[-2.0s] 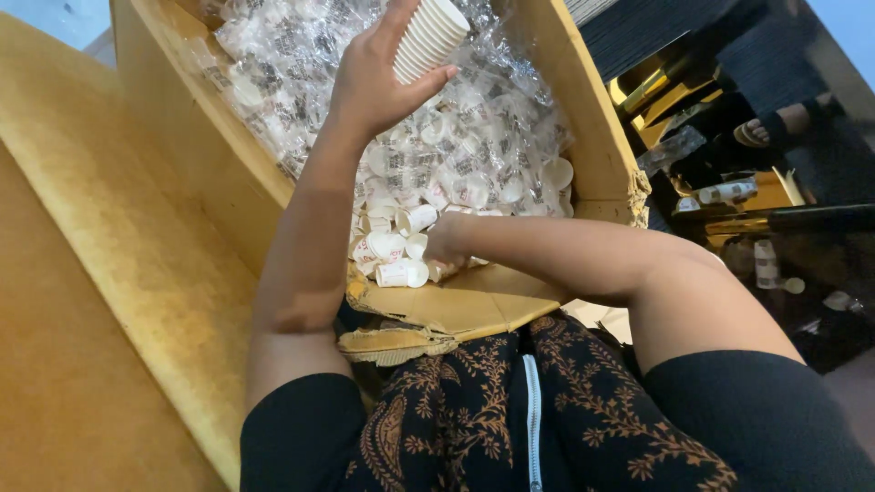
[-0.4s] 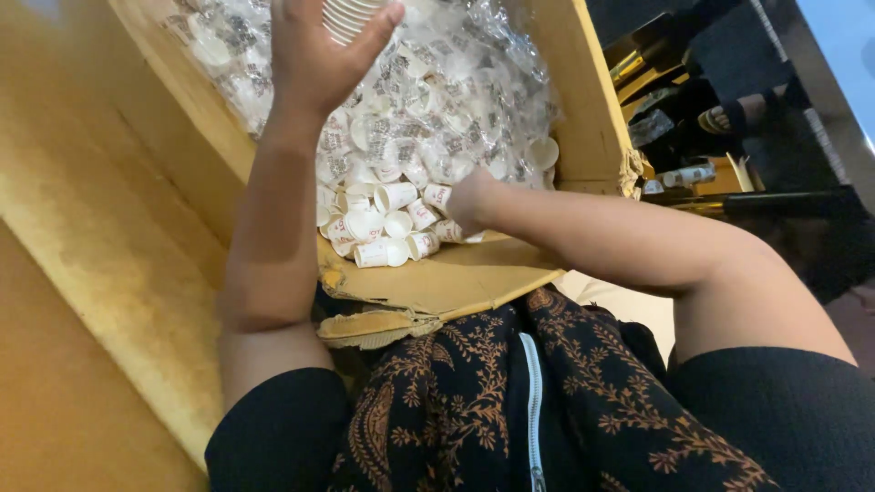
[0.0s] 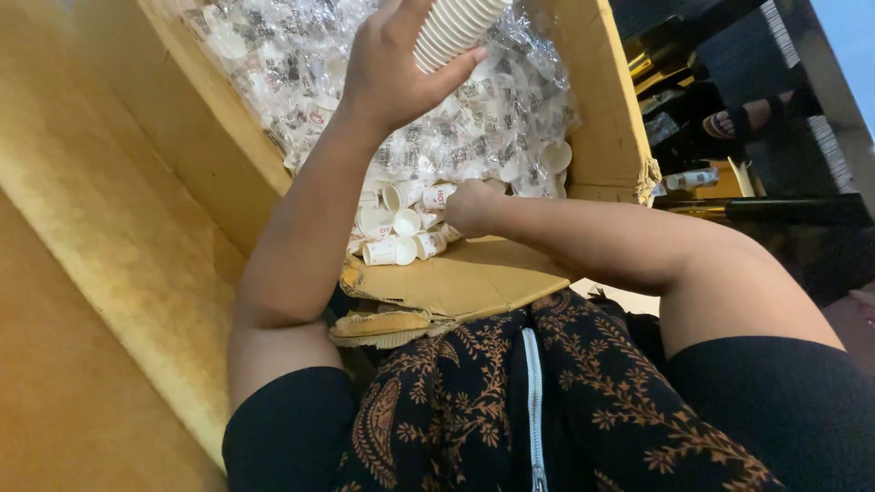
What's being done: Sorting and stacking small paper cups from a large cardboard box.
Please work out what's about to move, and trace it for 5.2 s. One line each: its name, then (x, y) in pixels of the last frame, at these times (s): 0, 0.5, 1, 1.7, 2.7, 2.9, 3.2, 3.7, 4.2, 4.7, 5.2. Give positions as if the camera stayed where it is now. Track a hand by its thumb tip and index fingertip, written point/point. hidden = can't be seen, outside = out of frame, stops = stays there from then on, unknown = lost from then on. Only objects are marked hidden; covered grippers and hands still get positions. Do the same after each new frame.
tall stack of white paper cups: (451, 30) (406, 68) (456, 119) (407, 86) (419, 62) (417, 70) (430, 80) (433, 64) (423, 58) (427, 45) (438, 67)
white paper cup with red print: hidden (467, 192) (527, 105) hidden hidden hidden hidden hidden hidden hidden hidden
white paper cup with red print: hidden hidden hidden hidden (479, 186) (479, 186) (479, 186) (464, 184) (476, 25) hidden hidden
left hand: (473, 55)/outside (422, 111)/(427, 10) (461, 170)/(491, 75) (404, 131)/(428, 46) (426, 100)/(416, 23) (429, 115)/(435, 32) (434, 135)/(463, 39) (437, 109)/(447, 10) (428, 108)/(438, 9) (424, 102)/(439, 2) (439, 113)/(466, 14)
right hand: (464, 228)/(464, 221) (483, 201)/(488, 194) (547, 127)/(545, 124) (467, 233)/(461, 232) (491, 36)/(478, 68) (499, 38)/(484, 75) (460, 76)/(444, 97) (475, 226)/(464, 224) (493, 34)/(485, 23) (503, 28)/(486, 19) (475, 192)/(479, 187)

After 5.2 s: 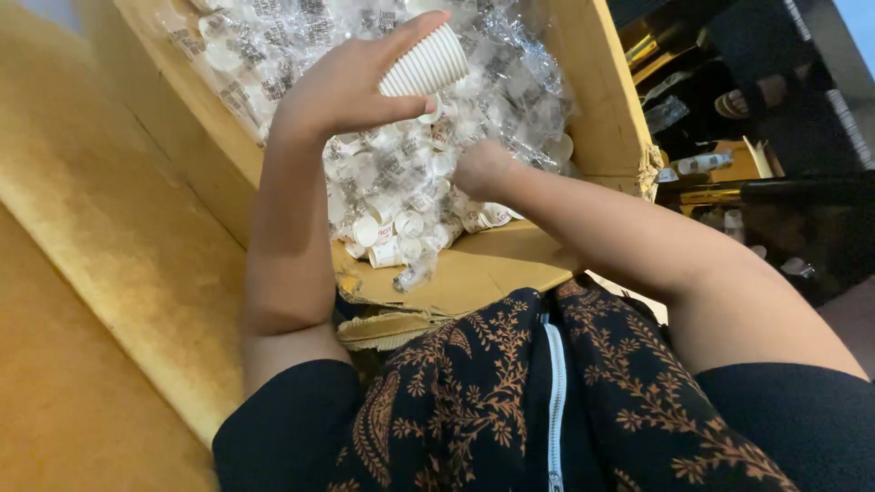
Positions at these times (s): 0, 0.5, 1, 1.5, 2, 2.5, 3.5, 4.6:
tall stack of white paper cups: (420, 67) (399, 54) (394, 31) (405, 48) (404, 42) (407, 51) (405, 35) (403, 36)
left hand: (425, 112)/(441, 12) (409, 100)/outside (411, 77)/outside (416, 103)/outside (414, 102)/outside (415, 102)/outside (410, 78)/outside (406, 98)/outside
right hand: (475, 188)/(479, 183) (480, 4)/(478, 20) (428, 148)/(443, 141) (445, 100)/(456, 99) (494, 4)/(473, 13) (449, 113)/(443, 89) (436, 157)/(442, 137) outside

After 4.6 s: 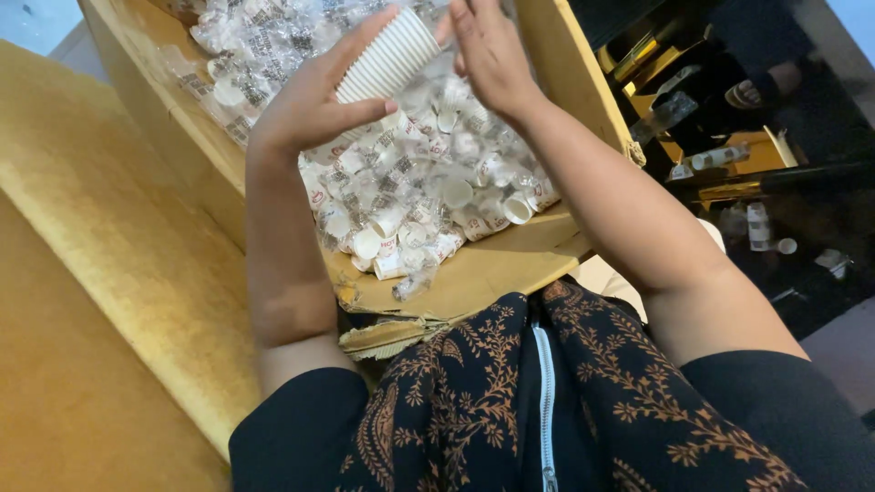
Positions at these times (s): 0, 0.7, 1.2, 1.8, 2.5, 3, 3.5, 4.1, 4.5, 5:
tall stack of white paper cups: (383, 66) (377, 60) (360, 78) (381, 66) (382, 99) (367, 93) (408, 145) (407, 107) (406, 94) (414, 91)
white paper cup with red print: hidden hidden hidden (462, 95) (439, 30) hidden hidden hidden hidden hidden
left hand: (390, 122)/(385, 19) (386, 111)/(371, 8) (381, 85)/(361, 8) (397, 72)/(388, 12) (403, 108)/(398, 18) (376, 85)/(372, 7) (401, 92)/(426, 91) (396, 108)/(424, 105) (414, 115)/(443, 108) (422, 113)/(453, 115)
right hand: (450, 16)/(444, 3) (476, 147)/(475, 143) (402, 110)/(388, 27) (451, 157)/(458, 136) (437, 52)/(436, 41) (428, 121)/(435, 27) (417, 196)/(402, 69) (416, 141)/(415, 70) (413, 130)/(415, 54) (432, 134)/(423, 62)

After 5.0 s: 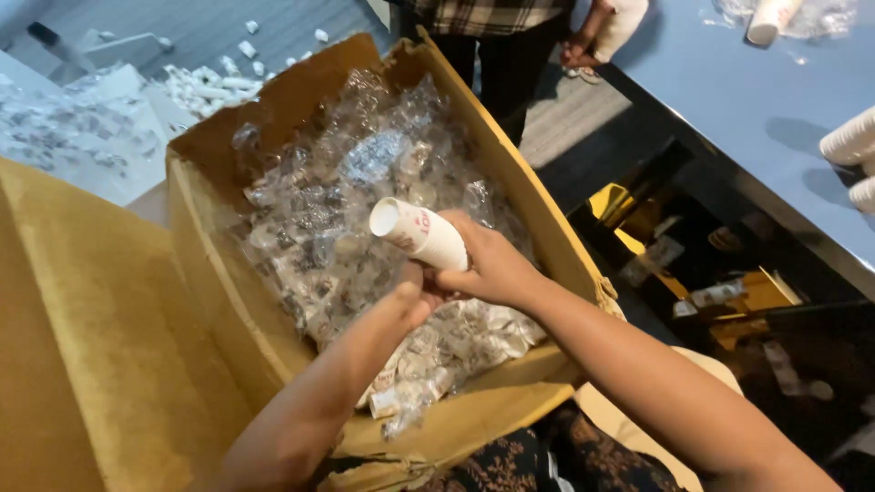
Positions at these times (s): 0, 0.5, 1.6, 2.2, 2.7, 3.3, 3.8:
tall stack of white paper cups: (425, 236) (427, 235) (452, 207) (448, 204) (454, 203) (449, 197) (446, 195)
left hand: (433, 249)/(459, 250) (430, 233)/(457, 241) (430, 225)/(465, 229) (428, 226)/(459, 225) (436, 225)/(467, 224) (434, 220)/(464, 214) (430, 215)/(467, 216)
right hand: (437, 278)/(432, 221) (443, 276)/(437, 222) (449, 249)/(458, 194) (443, 251)/(456, 192) (453, 249)/(464, 195) (452, 245)/(460, 188) (448, 246)/(460, 189)

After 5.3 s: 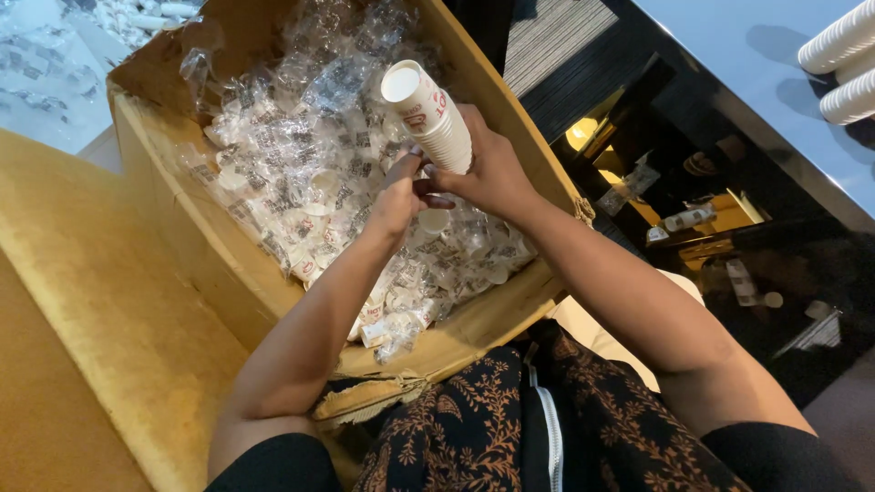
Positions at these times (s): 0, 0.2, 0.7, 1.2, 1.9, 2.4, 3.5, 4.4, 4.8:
tall stack of white paper cups: (429, 119) (431, 119) (447, 106) (430, 119) (442, 138) (435, 141) outside (866, 123) (866, 123)
left hand: (416, 156)/(436, 144) (419, 158)/(437, 138) (434, 138)/(455, 127) (417, 148)/(439, 138) (465, 170)/(439, 125) (457, 171)/(436, 131) outside/(872, 140) (854, 172)/(850, 111) (539, 162)/(547, 126)
right hand: (433, 175)/(443, 108) (432, 175)/(443, 110) (452, 162)/(463, 102) (434, 173)/(446, 110) (440, 178)/(440, 120) (437, 176)/(444, 125) (838, 174)/outside (845, 179)/outside (643, 138)/(651, 131)

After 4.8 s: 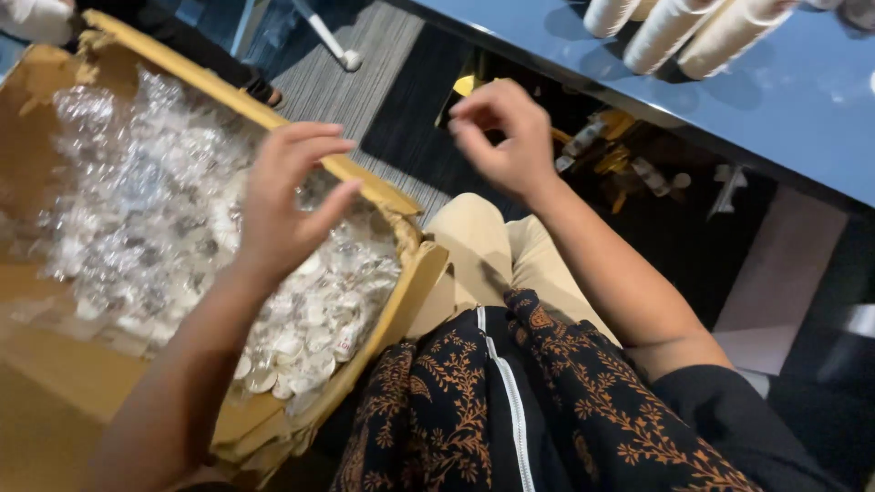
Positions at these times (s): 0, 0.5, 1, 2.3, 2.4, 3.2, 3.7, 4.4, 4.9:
short stack of white paper cups: hidden hidden hidden (191, 231) (198, 237) (198, 224) (167, 224) (103, 226) (145, 221)
clear plastic wrapper: hidden hidden hidden (277, 216) (277, 216) (277, 216) (187, 242) (141, 265) (287, 201)
left hand: (357, 181)/(347, 146) (281, 307)/(272, 302) (273, 295)/(266, 261) (237, 242)/(188, 199) (226, 245)/(185, 222) (231, 235)/(185, 218) (202, 224)/(162, 212) (162, 209)/(122, 210) (181, 206)/(137, 195)
right hand: (459, 122)/(463, 113) (362, 296)/(330, 277) (338, 286)/(328, 270) (200, 235)/(214, 238) (219, 223)/(231, 226) (325, 264)/(320, 259) (233, 190)/(253, 176) (195, 204)/(187, 189) (315, 256)/(299, 253)

